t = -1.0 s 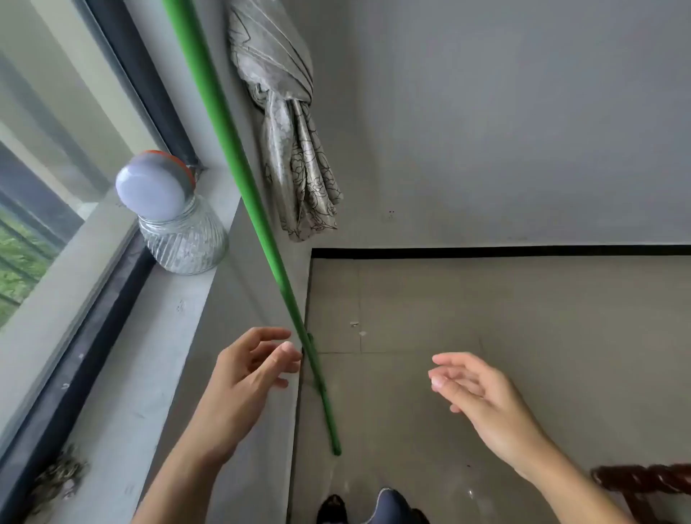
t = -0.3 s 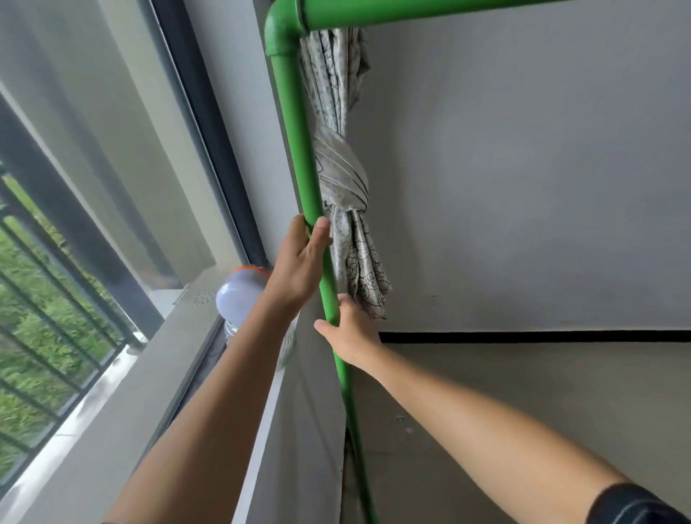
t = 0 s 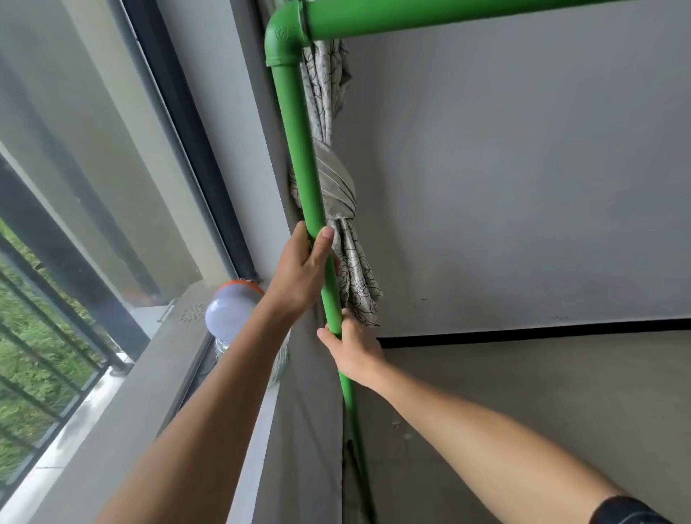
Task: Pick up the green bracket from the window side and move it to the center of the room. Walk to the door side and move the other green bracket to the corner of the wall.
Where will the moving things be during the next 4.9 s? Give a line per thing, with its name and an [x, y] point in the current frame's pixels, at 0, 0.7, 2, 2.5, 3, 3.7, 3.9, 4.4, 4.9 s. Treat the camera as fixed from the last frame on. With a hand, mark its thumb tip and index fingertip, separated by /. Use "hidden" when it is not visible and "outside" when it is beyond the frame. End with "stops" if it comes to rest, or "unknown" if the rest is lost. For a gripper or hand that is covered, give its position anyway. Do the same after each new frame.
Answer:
green pipe clothes rack: [312, 207] [577, 179] outside outside outside outside outside outside outside
left hand: [332, 225]/[328, 243] [619, 198]/[586, 218] outside outside outside outside outside outside outside
right hand: [318, 328]/[331, 332] [511, 303]/[522, 331] outside outside outside [681, 171]/[689, 177] outside outside outside

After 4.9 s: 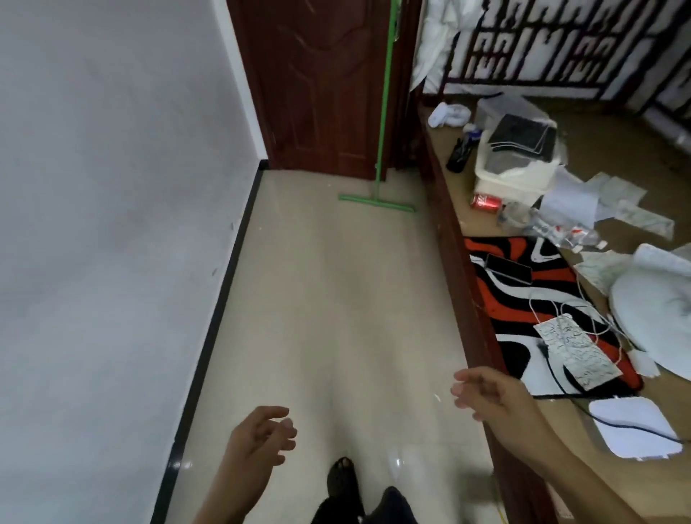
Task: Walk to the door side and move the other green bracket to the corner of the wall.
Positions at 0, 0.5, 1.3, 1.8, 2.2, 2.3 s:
green pipe clothes rack: [385, 97] [385, 97] [385, 97] [385, 97] outside outside
left hand: [287, 424]/[292, 419] [352, 215]/[351, 218] [357, 72]/[359, 70] outside outside outside
right hand: [455, 392]/[452, 383] [462, 232]/[461, 226] [421, 72]/[420, 67] [405, 22]/[406, 17] [377, 8]/[382, 11] [367, 7]/[370, 11]

